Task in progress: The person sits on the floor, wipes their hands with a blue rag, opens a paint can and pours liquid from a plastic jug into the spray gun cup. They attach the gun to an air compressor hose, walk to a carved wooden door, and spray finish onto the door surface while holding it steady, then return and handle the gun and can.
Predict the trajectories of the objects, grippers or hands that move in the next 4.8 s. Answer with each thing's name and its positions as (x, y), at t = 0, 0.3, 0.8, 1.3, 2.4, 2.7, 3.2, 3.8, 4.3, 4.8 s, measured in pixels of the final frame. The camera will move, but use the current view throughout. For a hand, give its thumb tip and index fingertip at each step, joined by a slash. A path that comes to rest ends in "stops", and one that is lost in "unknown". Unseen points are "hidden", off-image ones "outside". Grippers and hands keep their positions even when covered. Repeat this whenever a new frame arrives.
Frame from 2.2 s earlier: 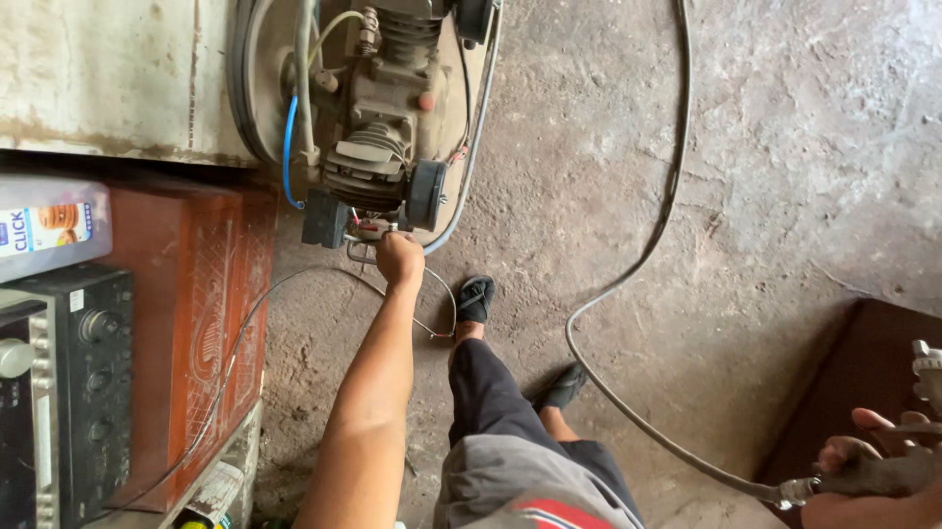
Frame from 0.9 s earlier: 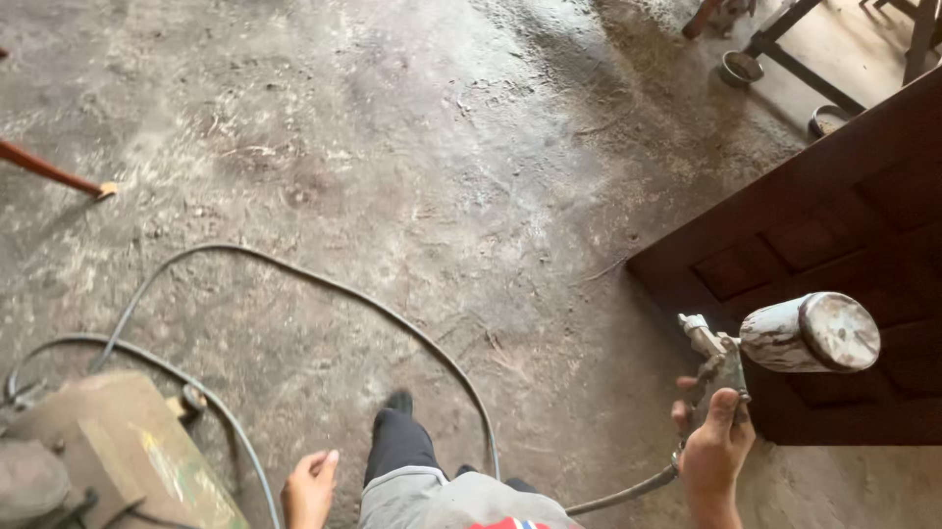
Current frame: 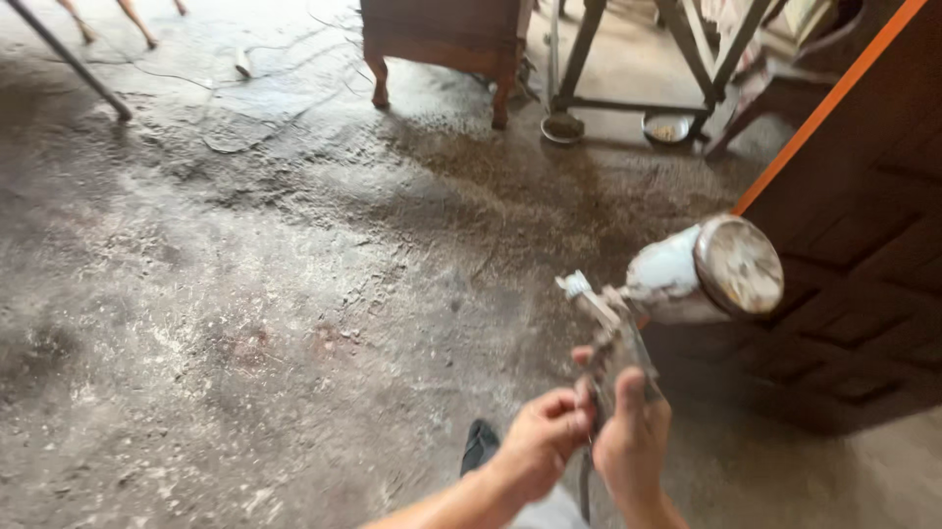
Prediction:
metal spray gun with paint cup: (630, 320) (606, 177) (588, 97) (581, 112) outside outside outside outside outside outside
long grey air hose: (584, 485) (536, 298) (492, 193) (459, 116) (529, 32) (470, 149) (538, 113) (631, 55) hidden hidden
left hand: (585, 424)/(590, 415) (555, 277)/(558, 275) (516, 168)/(524, 169) (512, 159)/(521, 171) (487, 72)/(527, 103) (484, 112)/(485, 139) (574, 68)/(575, 77) (672, 58)/(684, 67) outside outside
right hand: (644, 380)/(593, 362) (603, 198)/(561, 210) (556, 68)/(565, 89) (548, 74)/(567, 101) outside outside outside outside/(709, 6) outside/(911, 32) outside

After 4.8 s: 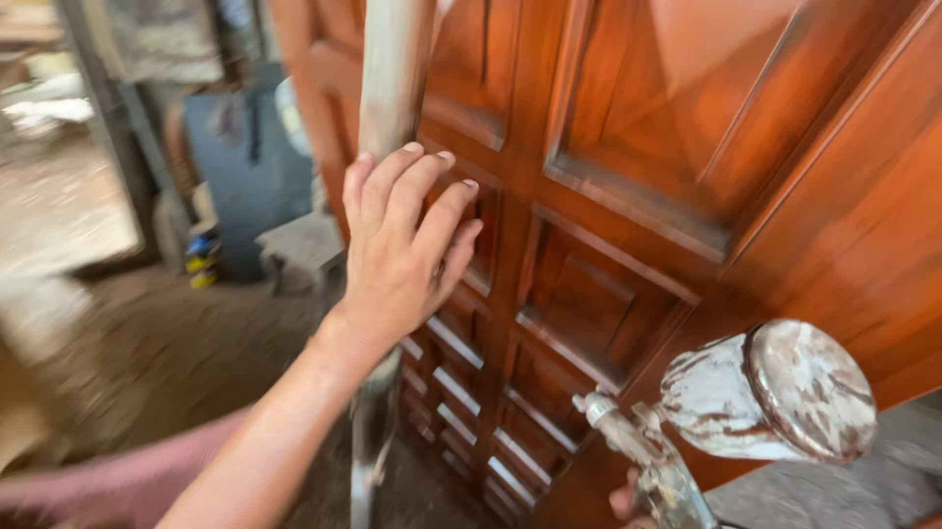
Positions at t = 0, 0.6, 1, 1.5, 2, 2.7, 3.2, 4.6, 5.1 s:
metal spray gun with paint cup: (670, 433) outside hidden hidden hidden outside (834, 476) hidden hidden
left hand: (466, 227)/(460, 187) (477, 172)/(485, 138) (503, 177)/(486, 175) (535, 197)/(512, 205) (535, 193)/(515, 200) unknown
right hand: (660, 467)/(620, 434) outside unknown

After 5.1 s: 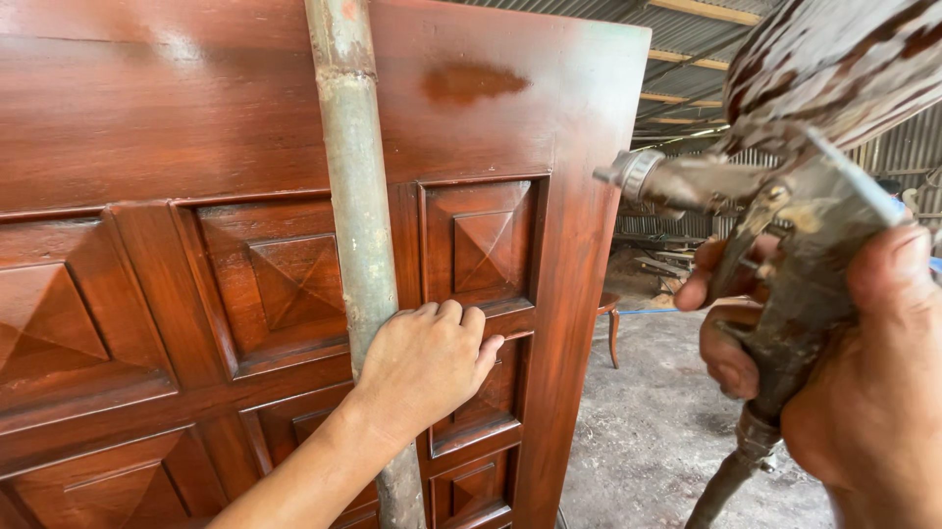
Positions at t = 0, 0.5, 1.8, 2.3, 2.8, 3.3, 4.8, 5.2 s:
metal spray gun with paint cup: (810, 198) (852, 227) (702, 172) (704, 167) (744, 102) (935, 106) (768, 177) (790, 180)
long grey air hose: (718, 492) (782, 503) (684, 424) (683, 393) (681, 398) (797, 420) (711, 452) (723, 458)
left hand: (499, 343)/(460, 340) (499, 343)/(459, 341) (460, 236)/(431, 143) (490, 277)/(462, 241) (496, 279)/(457, 272) (502, 281)/(467, 260) (502, 284)/(465, 271) (502, 283)/(465, 269)
right hand: (907, 224)/(750, 232) (922, 268)/(801, 291) (756, 181)/(663, 187) (751, 181)/(662, 194) (825, 108)/(708, 134) outside/(865, 180) (845, 196)/(732, 193) (880, 203)/(755, 219)

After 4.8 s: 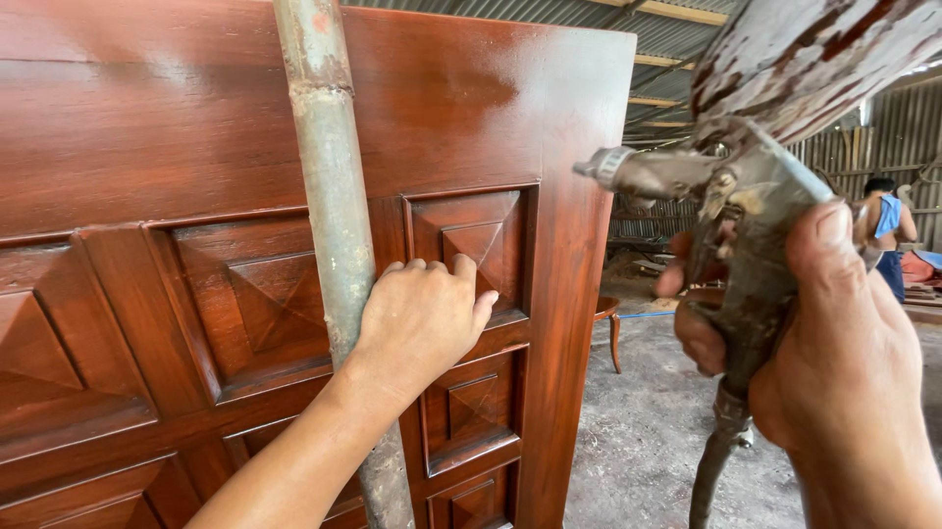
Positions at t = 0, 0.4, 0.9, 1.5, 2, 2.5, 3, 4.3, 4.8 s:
metal spray gun with paint cup: (758, 184) (782, 185) (796, 306) (644, 376) (697, 347) (831, 218) hidden (903, 240) (851, 468)
left hand: (491, 297)/(452, 285) (491, 296)/(452, 283) (596, 394)/(582, 334) (672, 528)/(662, 501) (616, 460)/(610, 408) (518, 361)/(491, 359) (520, 368)/(491, 359) (519, 368)/(488, 356) (550, 521)/(529, 474)
right hand: (840, 202)/(722, 200) (878, 208)/(747, 226) (769, 397)/(746, 369) (660, 462)/(669, 443) (763, 401)/(700, 370) (847, 315)/(771, 328) unknown

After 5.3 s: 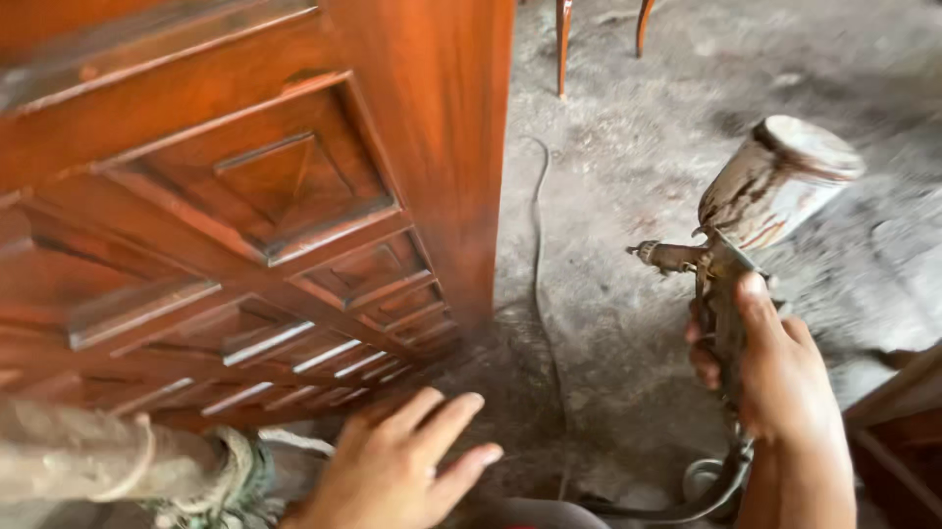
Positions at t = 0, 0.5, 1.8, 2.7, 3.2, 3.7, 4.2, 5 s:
metal spray gun with paint cup: (729, 257) (695, 256) (845, 106) (624, 11) (511, 49) (426, 105) (353, 143) (328, 142)
long grey air hose: (692, 507) (642, 414) (621, 209) (539, 136) (494, 86) (436, 67) (390, 83) (352, 131)
left hand: (484, 461)/(470, 409) (485, 382)/(481, 381) (563, 158)/(560, 167) (502, 116)/(498, 108) (515, 89)/(501, 93) (428, 102)/(429, 103) (350, 141)/(355, 141) (326, 141)/(333, 145)
right hand: (761, 277)/(710, 312) (681, 292)/(663, 294) (842, 105)/(828, 110) (617, 25)/(616, 23) (518, 65)/(512, 57) (436, 103)/(428, 100) (376, 112)/(367, 110) (357, 140)/(350, 141)

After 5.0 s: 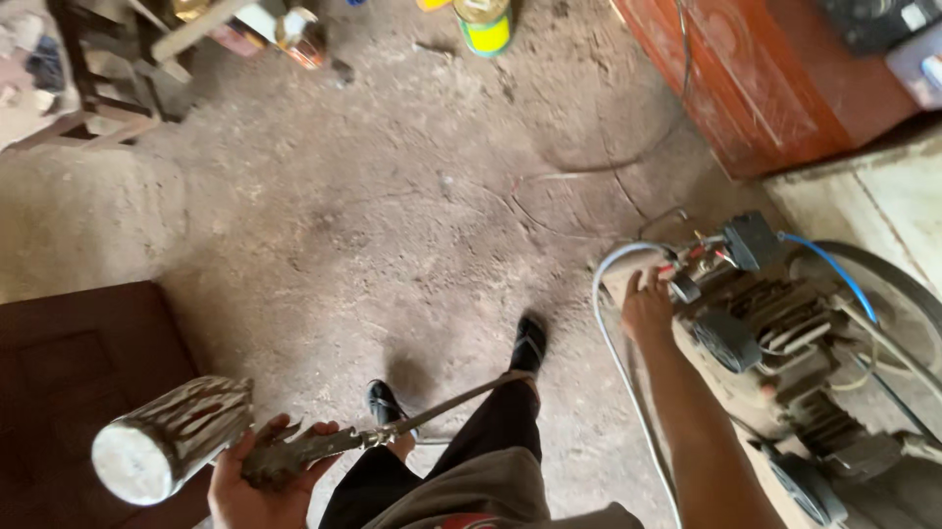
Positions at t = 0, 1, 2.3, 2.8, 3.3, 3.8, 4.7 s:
metal spray gun with paint cup: (243, 441) (89, 401) (186, 364) (173, 349) (207, 340) (226, 335) (322, 213)
long grey air hose: (478, 392) outside (474, 507) outside (552, 463) (589, 360) (492, 250)
left hand: (243, 437)/(285, 425) (99, 402)/(165, 401) (193, 363)/(254, 357) (175, 347)/(242, 341) (215, 338)/(270, 335) (240, 338)/(271, 343) (328, 218)/(340, 229)
right hand: (628, 289)/(641, 261) (289, 479)/(248, 459) (349, 414)/(347, 400) (327, 434)/(322, 402) (393, 416)/(397, 363) (553, 391)/(563, 379) (323, 256)/(342, 216)

